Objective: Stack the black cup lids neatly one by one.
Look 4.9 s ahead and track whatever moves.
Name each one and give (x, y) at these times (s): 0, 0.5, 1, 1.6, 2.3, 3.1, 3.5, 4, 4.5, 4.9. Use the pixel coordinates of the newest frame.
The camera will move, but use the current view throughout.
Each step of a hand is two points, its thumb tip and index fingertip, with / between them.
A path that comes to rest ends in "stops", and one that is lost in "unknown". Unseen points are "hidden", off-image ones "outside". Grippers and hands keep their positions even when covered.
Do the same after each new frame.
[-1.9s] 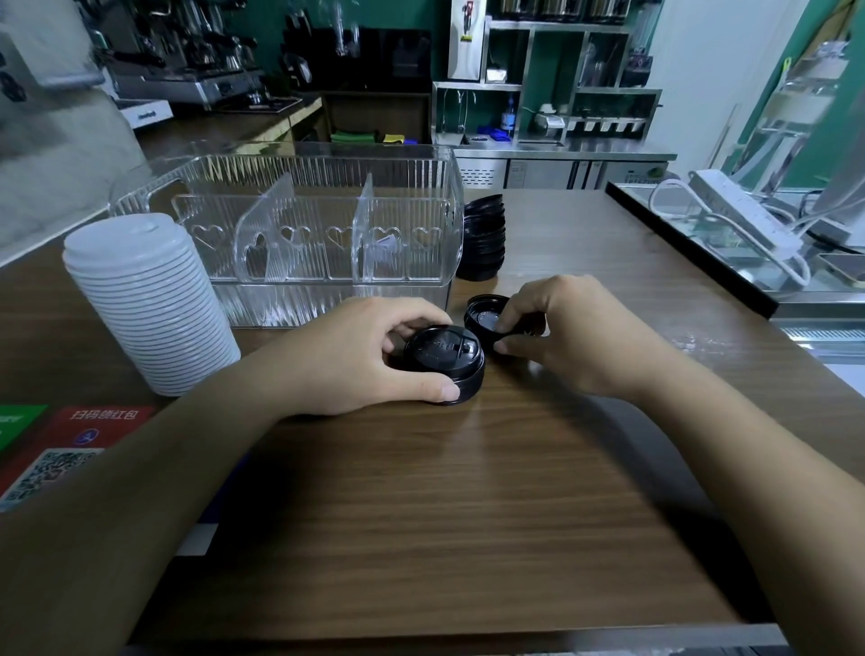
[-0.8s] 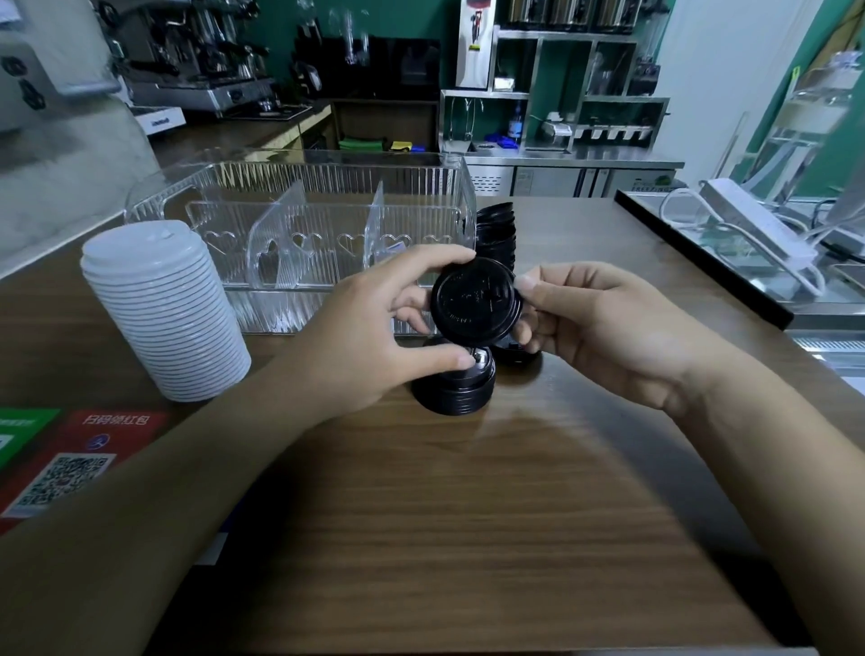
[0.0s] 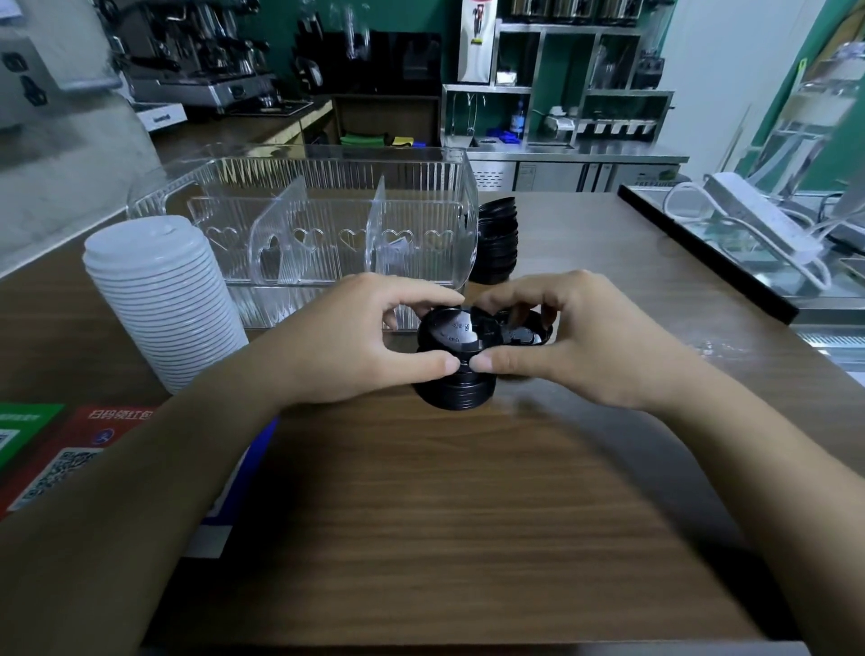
black cup lid: (458, 333) (455, 352) (456, 351) (460, 351) (460, 347) (460, 347) (460, 347) hidden hidden hidden
black cup lid: (524, 333) (524, 333) (524, 333) (524, 333) (512, 325) (526, 277) (475, 289) (463, 311) (457, 342) (456, 346)
left hand: (450, 361)/(464, 300) (451, 388)/(475, 324) (470, 416)/(465, 323) (469, 409)/(466, 323) (472, 390)/(470, 335) (480, 357)/(467, 298) (470, 355)/(470, 233) (462, 357)/(467, 271) (462, 398)/(471, 282) (464, 411)/(471, 305)
right hand: (487, 365)/(483, 313) (473, 377)/(484, 336) (464, 374)/(459, 318) (467, 377)/(464, 317) (511, 359)/(508, 347) (552, 257)/(552, 290) (523, 269)/(523, 306) (489, 319)/(483, 263) (476, 356)/(472, 316) (469, 361)/(460, 321)

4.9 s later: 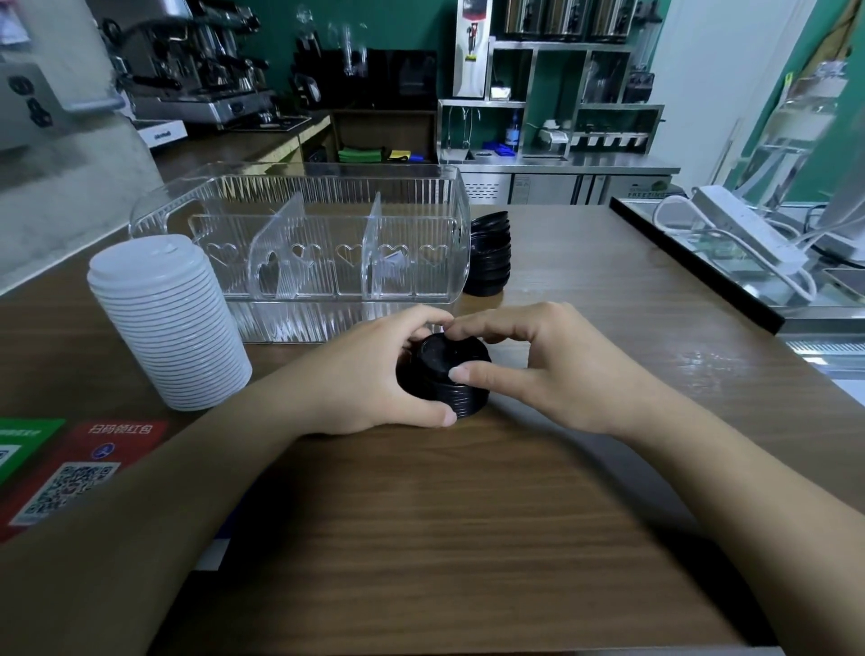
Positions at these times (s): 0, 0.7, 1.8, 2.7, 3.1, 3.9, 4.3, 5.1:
black cup lid: (450, 358) (463, 355) (463, 355) (464, 346) (444, 353) stops
neat stack of black lids: (447, 388) (447, 388) (447, 388) (460, 362) (442, 371) (442, 390) stops
loose stack of black lids: (488, 264) (488, 264) (488, 257) (499, 296) (508, 333) (514, 348) stops
loose stack of black lids: (491, 223) (491, 223) (489, 227) (490, 255) (494, 280) stops
black cup lid: hidden hidden hidden (502, 285) (512, 317) (514, 318) (513, 318) (485, 292)
left hand: (458, 423)/(464, 318) (466, 403)/(461, 336) (486, 389)/(475, 327) (482, 388)/(476, 334) (453, 398)/(450, 343) (455, 388)/(443, 333) (458, 406)/(450, 345) (461, 362)/(462, 238)
right hand: (462, 373)/(454, 334) (490, 324)/(485, 322) (481, 205)/(499, 213) (497, 265)/(492, 252) (507, 289)/(498, 272) (515, 354)/(519, 344) (513, 358)/(528, 347) (532, 271)/(537, 317)

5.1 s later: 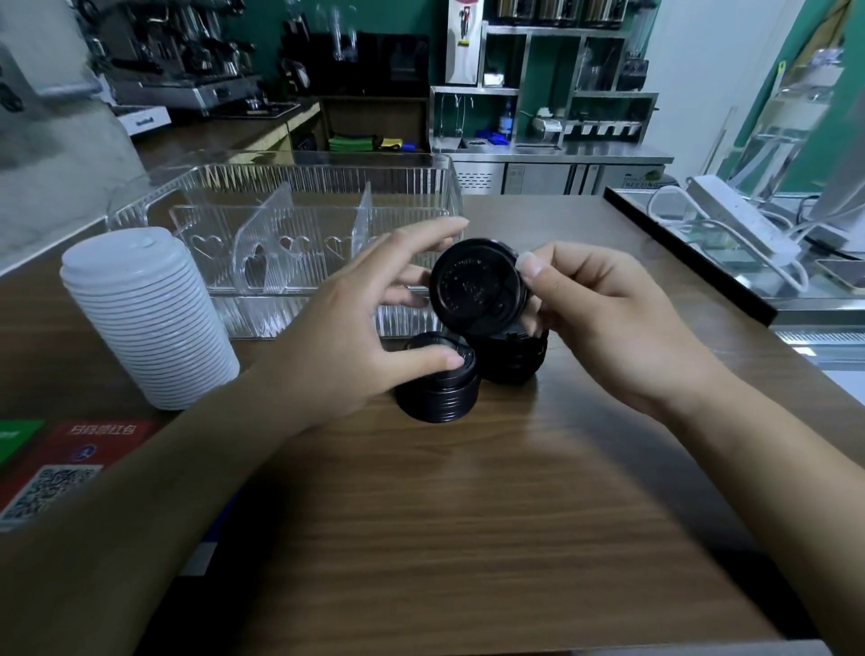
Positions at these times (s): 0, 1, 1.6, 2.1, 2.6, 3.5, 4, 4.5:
black cup lid: (477, 287) (429, 343) (430, 355) (432, 356) (435, 357) (435, 357) (435, 357) hidden
black cup lid: hidden hidden hidden (503, 326) (497, 316) (490, 293) (463, 283) (454, 318)
left hand: (453, 358)/(453, 230) (439, 384)/(414, 319) (432, 394)/(440, 330) (420, 398)/(435, 333) (426, 388)/(439, 337) (438, 331)/(430, 272) (450, 345)/(444, 234) (433, 367)/(449, 280)
right hand: (525, 265)/(531, 312) (451, 369)/(446, 318) (453, 376)/(444, 335) (469, 362)/(466, 308) (512, 347)/(514, 346) (524, 290)/(529, 305) (518, 279)/(500, 270) (486, 349)/(479, 274)

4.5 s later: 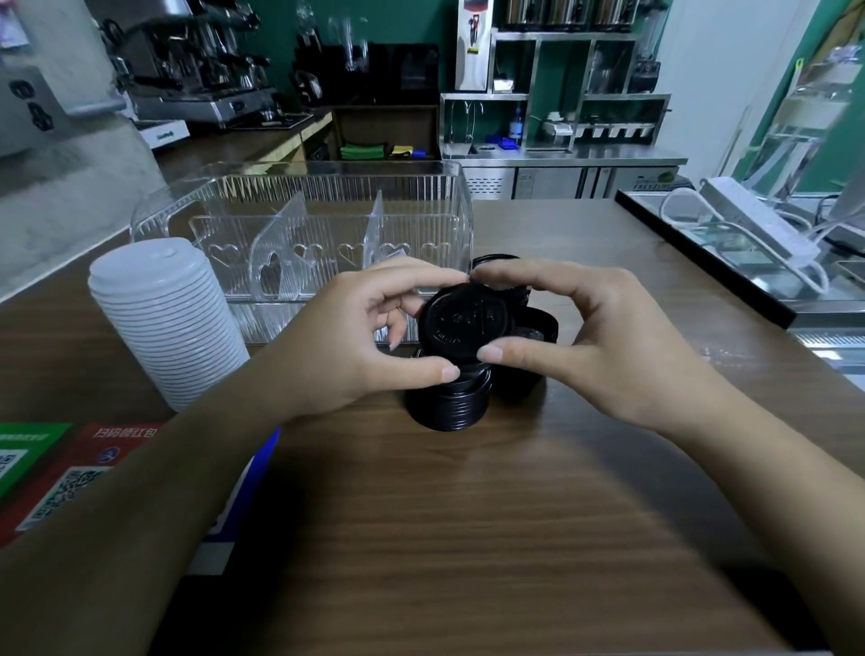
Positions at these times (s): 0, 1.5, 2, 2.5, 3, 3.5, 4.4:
black cup lid: (465, 323) (447, 359) (451, 360) (451, 360) (451, 360) (451, 360) hidden
black cup lid: hidden (517, 329) (517, 327) (520, 329) (504, 304) (475, 291) (446, 353)
left hand: (444, 372)/(459, 285) (444, 408)/(457, 338) (451, 393)/(464, 334) (450, 395)/(462, 341) (452, 341)/(450, 292) (473, 373)/(451, 246) (438, 393)/(454, 315)
right hand: (497, 353)/(489, 279) (489, 351)/(482, 301) (519, 349)/(520, 349) (511, 362)/(536, 351) (530, 311)/(543, 326) (512, 308)/(498, 299) (464, 371)/(466, 330)

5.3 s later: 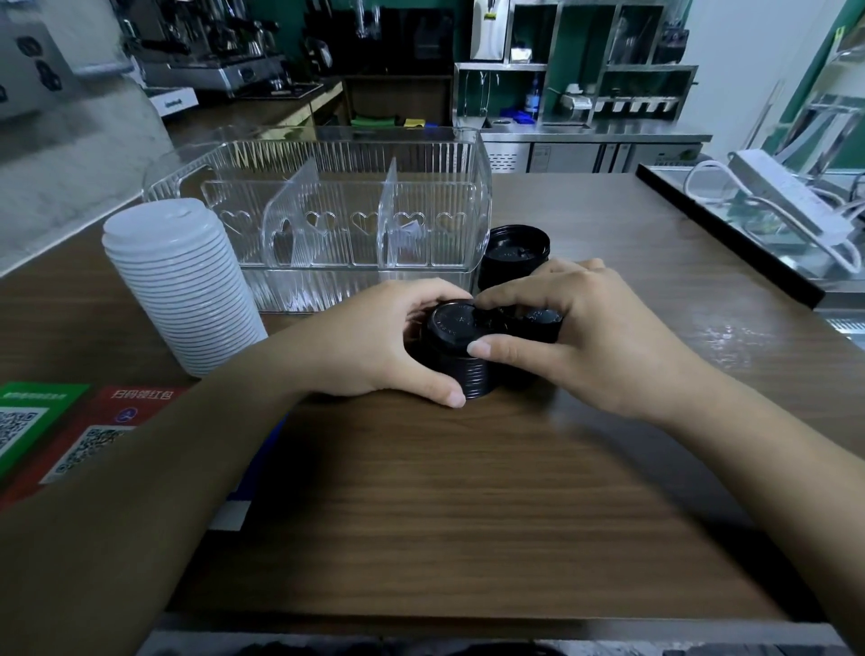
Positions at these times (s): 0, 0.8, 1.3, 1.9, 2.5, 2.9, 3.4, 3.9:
black cup lid: hidden hidden (541, 305) (537, 303) (521, 261) (496, 258) (490, 280) (465, 311)
left hand: (451, 397)/(471, 311) (464, 400)/(476, 304) (468, 365)/(477, 302) (466, 366)/(482, 304) (473, 307)/(466, 235) (476, 322)/(469, 209) (469, 331)/(473, 241) (472, 380)/(478, 273)
right hand: (475, 346)/(476, 310) (479, 346)/(479, 305) (522, 321)/(523, 287) (521, 337)/(544, 324) (548, 253)/(562, 285) (525, 287)/(517, 258) (498, 317)/(502, 237) (471, 346)/(476, 281)

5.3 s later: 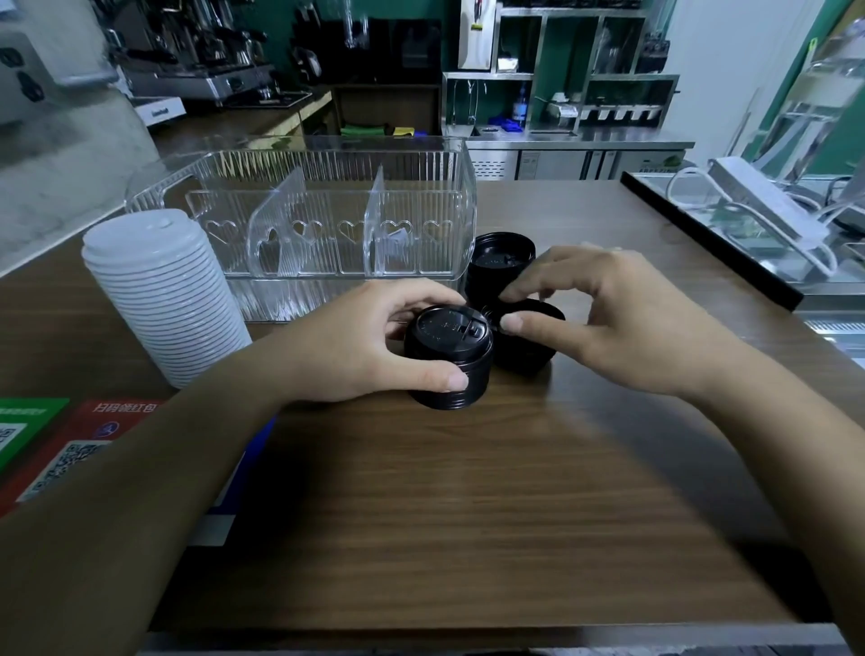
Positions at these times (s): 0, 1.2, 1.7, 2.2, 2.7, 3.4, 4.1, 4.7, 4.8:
black cup lid: (526, 319) (514, 305) (496, 266) (474, 277) (469, 303) (451, 330) (454, 328) stops
left hand: (455, 380)/(468, 309) (461, 378)/(470, 312) (474, 350)/(454, 194) (459, 338)/(457, 238) (455, 362)/(462, 250) (451, 391)/(467, 281) (457, 370)/(441, 313) stops
right hand: (513, 321)/(508, 303) (518, 302)/(537, 313) (536, 236)/(527, 277) (499, 291)/(504, 215) (485, 325)/(485, 269) (460, 353)/(459, 301) (507, 301)/(505, 289) (516, 353)/(516, 343) (514, 354)/(518, 344)

